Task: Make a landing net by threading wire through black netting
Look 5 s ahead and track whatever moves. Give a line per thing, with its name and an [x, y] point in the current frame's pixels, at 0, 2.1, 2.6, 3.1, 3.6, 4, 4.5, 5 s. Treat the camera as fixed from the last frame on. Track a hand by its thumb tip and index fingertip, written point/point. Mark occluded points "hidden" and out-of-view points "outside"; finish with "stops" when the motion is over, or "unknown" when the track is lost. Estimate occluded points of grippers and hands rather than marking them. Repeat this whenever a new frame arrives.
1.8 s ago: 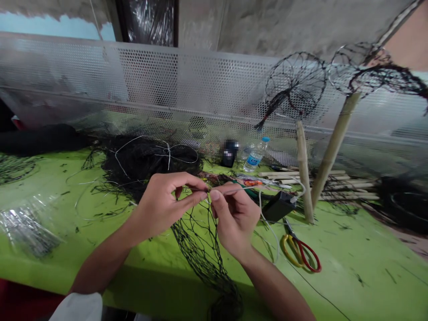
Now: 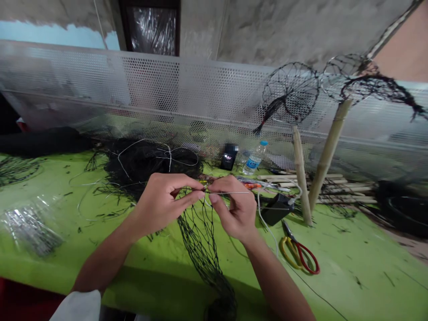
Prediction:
black mesh net bag: [204, 245] [183, 239] [177, 231] [172, 224] [178, 223] [183, 220] [185, 221] [188, 221]
silver wire hoop: [206, 192] [186, 172] [176, 163] [173, 158] [181, 169] [188, 174] [189, 176] [196, 177]
green-handled pliers: [257, 197] [231, 183] [236, 173] [238, 203] [198, 208] [203, 212] [203, 214] [208, 212]
left hand: [204, 191]/[203, 191] [182, 172]/[182, 171] [172, 161]/[173, 166] [170, 158]/[170, 162] [175, 167]/[174, 175] [183, 172]/[180, 179] [184, 172]/[180, 181] [191, 174]/[187, 181]
right hand: [211, 192]/[207, 192] [234, 189]/[239, 186] [231, 170]/[224, 173] [227, 220]/[214, 201] [195, 223]/[196, 206] [198, 230]/[200, 210] [200, 232]/[201, 210] [204, 231]/[206, 213]

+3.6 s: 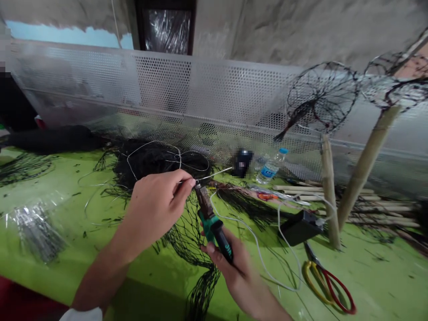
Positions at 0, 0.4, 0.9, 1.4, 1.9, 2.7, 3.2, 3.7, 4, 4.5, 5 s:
black mesh net bag: [193, 248] [200, 245] [202, 246] [205, 247] [210, 249] [205, 256] [208, 258] [207, 264] [208, 266] [211, 272] [212, 276]
silver wire hoop: [197, 181] [202, 185] [203, 188] [211, 188] [215, 184] [191, 163] [215, 191] [219, 203] [221, 206] [224, 211] [226, 211]
green-handled pliers: [212, 225] [217, 229] [217, 232] [222, 229] [229, 225] [241, 227] [229, 225] [229, 227] [230, 231] [232, 234] [233, 238]
left hand: [190, 179]/[188, 187] [200, 185]/[195, 192] [200, 185]/[195, 194] [209, 187]/[203, 195] [212, 188]/[205, 192] [204, 183]/[200, 191] [211, 194]/[207, 202] [218, 203]/[214, 218] [220, 205]/[216, 220] [223, 210]/[216, 229] [222, 214]/[221, 219]
right hand: [209, 244]/[209, 221] [213, 252]/[213, 225] [215, 255]/[215, 225] [218, 252]/[219, 229] [227, 244]/[223, 234] [243, 247]/[243, 256] [221, 240]/[221, 211] [222, 237]/[228, 208] [222, 238]/[228, 209] [222, 240]/[230, 213] [224, 244]/[229, 218]

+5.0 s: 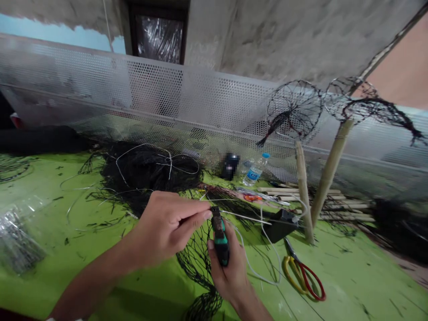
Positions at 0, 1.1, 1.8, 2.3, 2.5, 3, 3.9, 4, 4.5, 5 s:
black mesh net bag: [197, 267] [207, 277] [210, 278] [213, 277] [210, 275] [213, 278] [214, 267] [215, 266] [212, 262] [208, 257]
silver wire hoop: [213, 210] [203, 135] [202, 126] [206, 135] [206, 136] [209, 143] [210, 185] [213, 194] [214, 209] [211, 205]
green-handled pliers: [219, 236] [224, 245] [225, 249] [226, 248] [226, 248] [225, 244] [221, 236] [223, 237] [220, 237] [219, 236]
left hand: [208, 211]/[207, 217] [201, 226]/[212, 220] [198, 226]/[216, 224] [205, 229]/[219, 225] [206, 224]/[215, 223] [212, 229]/[218, 229] [219, 211]/[221, 210] [220, 211]/[221, 209] [214, 206]/[216, 207] [207, 207]/[212, 204]
right hand: [211, 242]/[216, 218] [214, 248]/[219, 223] [216, 252]/[220, 227] [219, 252]/[223, 226] [218, 251]/[221, 224] [218, 247]/[221, 220] [212, 242]/[212, 223] [213, 241]/[212, 222] [210, 243]/[208, 222] [211, 242]/[209, 227]

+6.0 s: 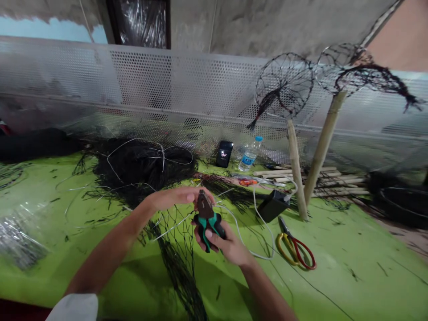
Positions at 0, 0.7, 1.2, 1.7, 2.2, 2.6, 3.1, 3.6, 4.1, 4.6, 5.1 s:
black mesh net bag: [178, 259] [181, 260] [195, 254] [190, 246] [177, 247] [171, 240] [178, 234] [183, 230] [169, 229] [180, 229] [185, 230]
silver wire hoop: [184, 218] [180, 222] [182, 189] [130, 149] [140, 172] [161, 176] [166, 179] [169, 177] [170, 177] [193, 201] [202, 208]
green-handled pliers: [207, 220] [212, 220] [234, 215] [244, 223] [230, 175] [231, 182] [228, 183] [245, 168] [212, 202] [209, 219] [212, 223]
left hand: [195, 193]/[214, 205] [199, 220]/[201, 219] [190, 183]/[188, 183] [169, 162]/[167, 166] [163, 169]/[158, 176] [180, 183]/[185, 184] [191, 179]/[183, 193] [181, 173]/[175, 192] [168, 178]/[173, 187] [189, 201]/[193, 207] [196, 212]/[198, 214]
right hand: [204, 230]/[198, 234] [208, 231]/[197, 232] [228, 226]/[212, 219] [248, 246]/[216, 225] [229, 175]/[213, 190] [233, 195]/[218, 197] [226, 195]/[218, 200] [240, 180]/[227, 173] [204, 219]/[196, 208] [198, 227]/[198, 205] [200, 226]/[201, 207]

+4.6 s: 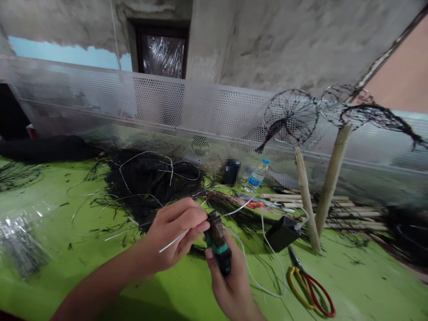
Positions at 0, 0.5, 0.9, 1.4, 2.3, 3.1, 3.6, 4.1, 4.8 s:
black mesh net bag: [195, 250] [199, 252] [198, 252] [137, 240] [133, 234] [139, 239] [145, 227] [150, 245] [192, 241]
silver wire hoop: [204, 220] [213, 228] [212, 229] [217, 229] [206, 213] [210, 217] [212, 217] [197, 187] [205, 211]
green-handled pliers: [217, 241] [220, 246] [219, 248] [220, 252] [220, 245] [219, 242] [219, 243] [218, 235] [218, 234]
left hand: [204, 221]/[207, 228] [210, 234]/[212, 235] [209, 235]/[211, 237] [213, 239]/[212, 240] [212, 230]/[207, 229] [209, 220]/[204, 229] [211, 225]/[205, 230] [204, 209]/[198, 209] [205, 207]/[198, 227]
right hand: [206, 249]/[207, 225] [207, 247]/[209, 227] [207, 248]/[210, 228] [206, 251]/[208, 230] [207, 246]/[208, 226] [207, 244]/[207, 226] [207, 247]/[206, 229] [213, 246]/[211, 229] [211, 240]/[213, 217]

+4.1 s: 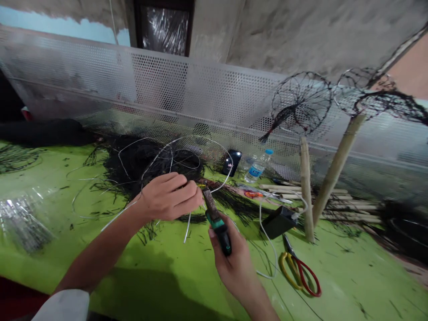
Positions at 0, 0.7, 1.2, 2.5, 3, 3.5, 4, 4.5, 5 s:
black mesh net bag: [148, 227] [190, 225] [195, 243] [146, 215] [190, 216] [196, 221] [198, 228] [205, 226] [202, 219]
silver wire hoop: [197, 174] [204, 197] [206, 209] [206, 190] [206, 189] [212, 195] [214, 211] [221, 212] [218, 200]
green-handled pliers: [216, 221] [216, 220] [218, 226] [212, 229] [218, 230] [225, 223] [256, 236] [268, 233] [265, 235]
left hand: [204, 195]/[197, 195] [205, 192]/[197, 212] [215, 200]/[202, 228] [210, 207]/[205, 204] [202, 191]/[203, 196] [207, 193]/[215, 193] [214, 203]/[218, 205] [220, 211]/[219, 211] [216, 200]/[215, 200]
right hand: [211, 231]/[209, 216] [210, 225]/[213, 204] [214, 232]/[219, 206] [201, 238]/[201, 215] [206, 232]/[209, 214] [212, 226]/[212, 215] [233, 235]/[227, 214] [248, 230]/[240, 210] [238, 229]/[234, 218]

